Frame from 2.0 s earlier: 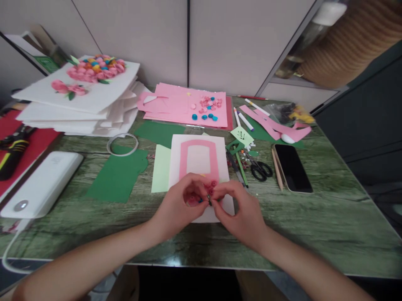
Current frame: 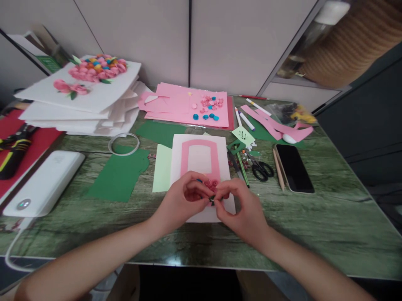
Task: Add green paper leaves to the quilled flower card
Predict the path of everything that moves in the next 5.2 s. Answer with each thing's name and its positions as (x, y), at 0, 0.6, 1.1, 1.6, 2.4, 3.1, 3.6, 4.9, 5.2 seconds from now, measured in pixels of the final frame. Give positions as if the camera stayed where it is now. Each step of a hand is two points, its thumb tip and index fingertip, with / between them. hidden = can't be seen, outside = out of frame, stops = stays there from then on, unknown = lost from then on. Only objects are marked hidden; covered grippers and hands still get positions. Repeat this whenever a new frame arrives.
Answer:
left hand: (212, 202)/(207, 183) (211, 202)/(208, 184) (210, 202)/(208, 184) (210, 202)/(208, 184) (211, 204)/(209, 185) (211, 204)/(209, 185) (212, 204)/(209, 186) (206, 196)/(203, 179) (206, 196)/(202, 180)
right hand: (220, 199)/(218, 192) (219, 201)/(217, 194) (221, 200)/(219, 192) (219, 201)/(218, 193) (219, 200)/(218, 194) (220, 201)/(218, 194) (220, 201)/(218, 194) (252, 159)/(252, 151) (253, 160)/(248, 151)

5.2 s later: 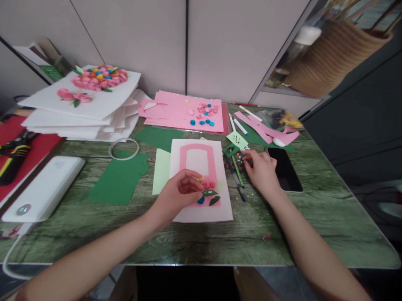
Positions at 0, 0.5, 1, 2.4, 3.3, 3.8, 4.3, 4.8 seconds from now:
green paper leaf: (210, 192) (209, 192) (209, 192) (210, 200) (209, 208) (207, 206) (208, 207) (208, 198)
left hand: (204, 195)/(200, 181) (204, 194)/(200, 181) (206, 194)/(201, 182) (206, 196)/(208, 187) (212, 205)/(209, 191) (210, 203)/(208, 189) (210, 205)/(208, 191) (207, 197)/(206, 186)
right hand: (247, 162)/(242, 154) (251, 157)/(246, 150) (214, 195)/(214, 196) (213, 199)/(218, 202) (215, 200)/(216, 202) (213, 202)/(212, 206) (215, 202)/(214, 207) (249, 165)/(249, 170)

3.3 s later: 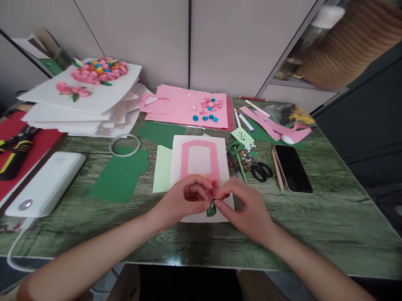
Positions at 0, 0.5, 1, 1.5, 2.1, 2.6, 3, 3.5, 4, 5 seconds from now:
green paper leaf: (211, 210) (209, 208) (210, 209) (210, 198) (207, 194) (211, 201) (213, 197) (216, 200) (214, 200) (225, 182)
left hand: (214, 207)/(211, 192) (212, 204)/(210, 190) (212, 207)/(211, 192) (209, 198)/(209, 186) (207, 193)/(210, 183) (210, 199)/(207, 192) (209, 195)/(208, 193) (196, 189)/(196, 189) (203, 203)/(203, 202) (191, 184)/(190, 185)
right hand: (217, 201)/(218, 203) (216, 203)/(214, 207) (217, 203)/(216, 209) (256, 164)/(255, 169) (260, 155)/(254, 153) (219, 197)/(214, 195) (220, 194)/(221, 197) (221, 195)/(222, 198) (220, 196)/(220, 199) (231, 179)/(232, 179)

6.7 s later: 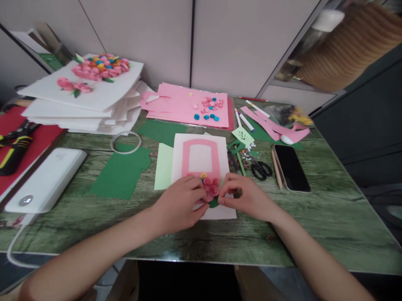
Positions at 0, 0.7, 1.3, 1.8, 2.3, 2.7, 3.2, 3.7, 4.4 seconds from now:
green paper leaf: (214, 203) (212, 206) (218, 191) (216, 203) (216, 208) (214, 203) (209, 203) (215, 198) (211, 201)
left hand: (208, 203)/(206, 204) (209, 195)/(210, 198) (216, 200)/(213, 205) (211, 214)/(205, 217) (212, 219)/(207, 221) (199, 181)/(191, 189) stops
right hand: (219, 199)/(221, 202) (218, 207)/(219, 212) (219, 196)/(223, 205) (229, 208)/(222, 209) (226, 206)/(226, 211) (222, 207)/(221, 209) (215, 208)/(217, 210) (219, 203)/(227, 211) (215, 209)/(220, 215)

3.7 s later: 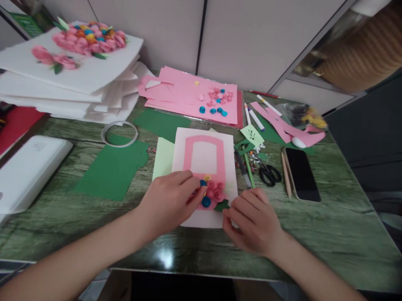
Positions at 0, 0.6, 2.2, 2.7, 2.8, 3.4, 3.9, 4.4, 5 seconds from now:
green paper leaf: (220, 207) (215, 209) (213, 205) (212, 206) (213, 206) (228, 198) (232, 190) (232, 193) (221, 214)
right hand: (225, 213)/(233, 222) (219, 219)/(225, 225) (219, 211)/(220, 215) (220, 213)/(218, 214) (221, 212)/(218, 214) (234, 201)/(236, 210) (240, 192)/(240, 198) (242, 197)/(239, 202) (229, 218)/(231, 228)

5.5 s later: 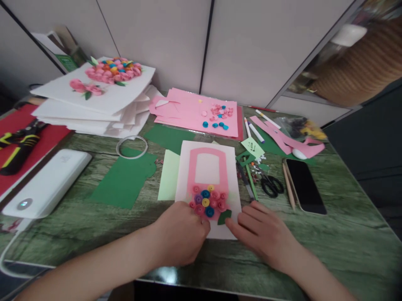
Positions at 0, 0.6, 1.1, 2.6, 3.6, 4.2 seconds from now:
green paper leaf: (222, 219) (219, 223) (217, 232) (221, 213) (219, 209) (217, 212)
left hand: (197, 236)/(200, 232) (208, 209)/(209, 207) (215, 223)/(215, 225) (216, 205)/(216, 208) (218, 236)/(219, 220) (218, 237)/(216, 228)
right hand: (234, 224)/(231, 226) (229, 222)/(225, 226) (225, 230)/(224, 235) (231, 213)/(230, 213) (225, 208)/(227, 215) (223, 213)/(227, 219)

